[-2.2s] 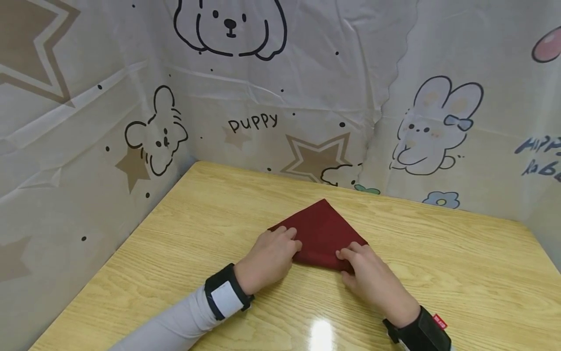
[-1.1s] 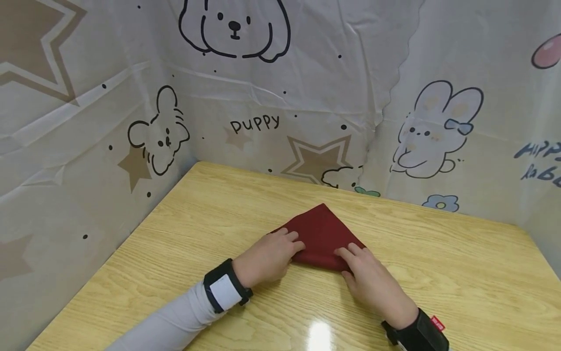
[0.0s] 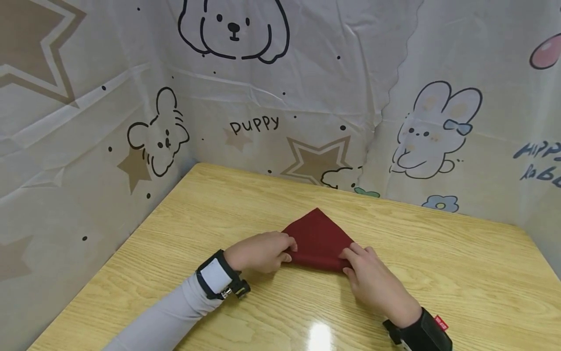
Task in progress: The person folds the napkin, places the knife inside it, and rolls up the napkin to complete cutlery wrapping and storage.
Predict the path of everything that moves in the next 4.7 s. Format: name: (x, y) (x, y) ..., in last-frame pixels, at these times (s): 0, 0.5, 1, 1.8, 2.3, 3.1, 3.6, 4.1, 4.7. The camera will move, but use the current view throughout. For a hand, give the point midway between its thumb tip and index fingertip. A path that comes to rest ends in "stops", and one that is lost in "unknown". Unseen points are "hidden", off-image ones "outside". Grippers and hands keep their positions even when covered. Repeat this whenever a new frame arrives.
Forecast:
dark red cloth napkin: (316, 244) (316, 246) (316, 245) (317, 245) (317, 245) (317, 249) (316, 252) stops

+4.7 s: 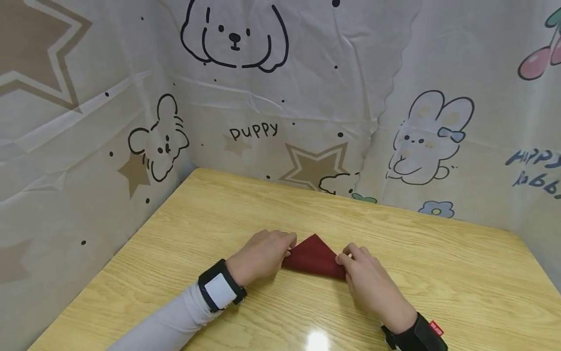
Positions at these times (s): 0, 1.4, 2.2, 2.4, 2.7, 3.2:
dark red cloth napkin: (314, 259) (316, 265) (319, 261) (320, 260) (322, 259) (336, 239)
left hand: (283, 249) (289, 259) (292, 248) (291, 250) (292, 251) (306, 231)
right hand: (332, 263) (330, 269) (333, 262) (335, 261) (335, 259) (348, 239)

